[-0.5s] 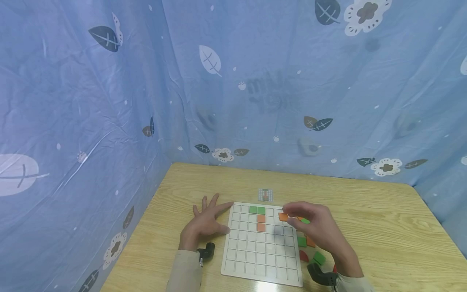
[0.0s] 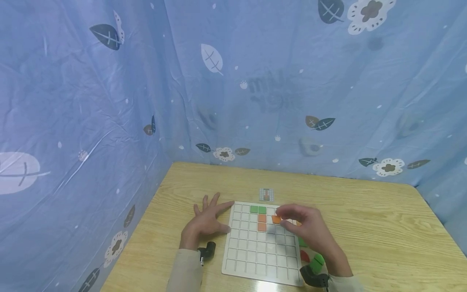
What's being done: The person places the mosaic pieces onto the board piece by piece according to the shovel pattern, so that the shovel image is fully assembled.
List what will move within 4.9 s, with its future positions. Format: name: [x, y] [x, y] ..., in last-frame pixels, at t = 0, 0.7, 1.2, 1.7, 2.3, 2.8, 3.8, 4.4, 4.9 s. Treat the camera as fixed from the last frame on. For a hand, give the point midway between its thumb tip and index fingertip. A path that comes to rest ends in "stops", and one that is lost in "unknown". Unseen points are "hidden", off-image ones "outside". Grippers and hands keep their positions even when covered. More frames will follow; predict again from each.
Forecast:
orange square tile: [276, 220] [265, 231] [262, 235] stops
right hand: [279, 221] [268, 232] [265, 236] [263, 236] [270, 229] [296, 210] [309, 217] [309, 220] [311, 223]

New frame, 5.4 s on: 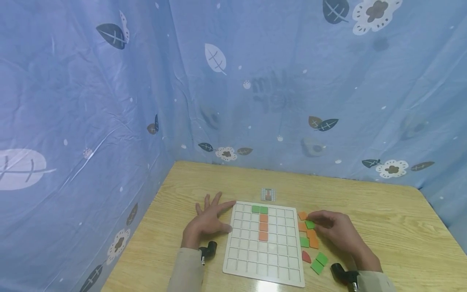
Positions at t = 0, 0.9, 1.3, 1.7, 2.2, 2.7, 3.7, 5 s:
green square tile: [310, 225] [315, 217] [300, 207] [291, 202] [283, 202] [277, 206] [273, 211] [272, 212]
right hand: [313, 223] [319, 216] [304, 207] [295, 203] [288, 203] [282, 206] [276, 211] [303, 204]

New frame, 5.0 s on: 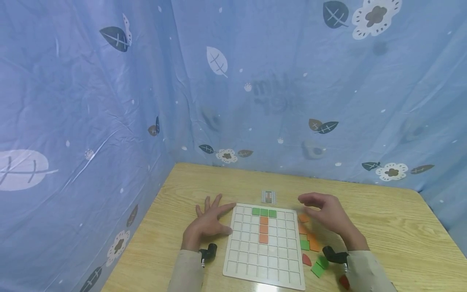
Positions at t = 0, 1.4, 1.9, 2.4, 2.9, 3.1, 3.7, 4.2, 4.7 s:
orange square tile: [304, 218] [303, 218] [305, 213] [302, 215] [289, 225] [283, 228] [267, 237] [261, 241] [256, 247]
right hand: [303, 206] [306, 218] [309, 213] [306, 216] [293, 226] [287, 230] [271, 239] [263, 244] [258, 248]

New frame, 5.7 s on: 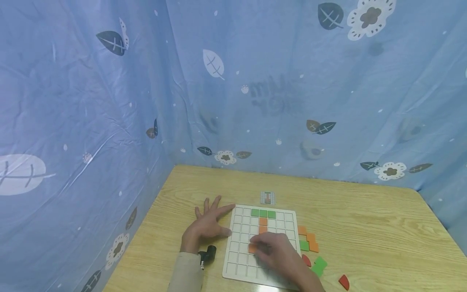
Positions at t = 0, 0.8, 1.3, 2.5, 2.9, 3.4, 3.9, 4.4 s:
orange square tile: [302, 230] [302, 230] [302, 230] [303, 231] [303, 231] [303, 224] [293, 223] [286, 227]
right hand: [254, 250] [294, 227] [310, 225] [305, 231] [305, 230] [306, 224] [298, 225] [290, 230]

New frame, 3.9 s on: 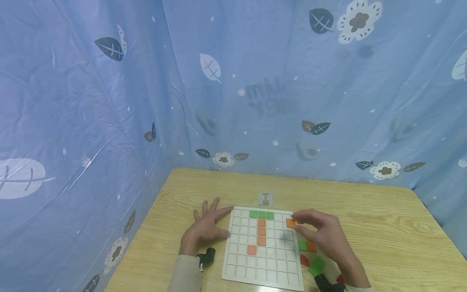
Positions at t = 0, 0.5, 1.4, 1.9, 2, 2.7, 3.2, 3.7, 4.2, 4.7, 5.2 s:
orange square tile: [290, 223] [283, 227] [270, 247] [264, 251] stops
right hand: [295, 224] [287, 229] [274, 249] [266, 253] [266, 252] [263, 253] [263, 253] [263, 254] [274, 238] [306, 218] [318, 222]

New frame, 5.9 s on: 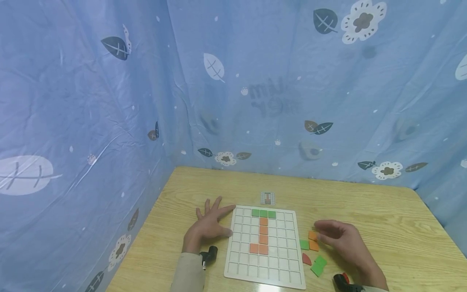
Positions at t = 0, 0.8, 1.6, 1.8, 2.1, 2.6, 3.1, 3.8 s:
orange square tile: [313, 235] [312, 233] [312, 232] [313, 232] [314, 229] [304, 232] [289, 243] [275, 249]
right hand: [317, 232] [315, 234] [315, 234] [315, 234] [317, 230] [307, 233] [292, 244] [279, 250]

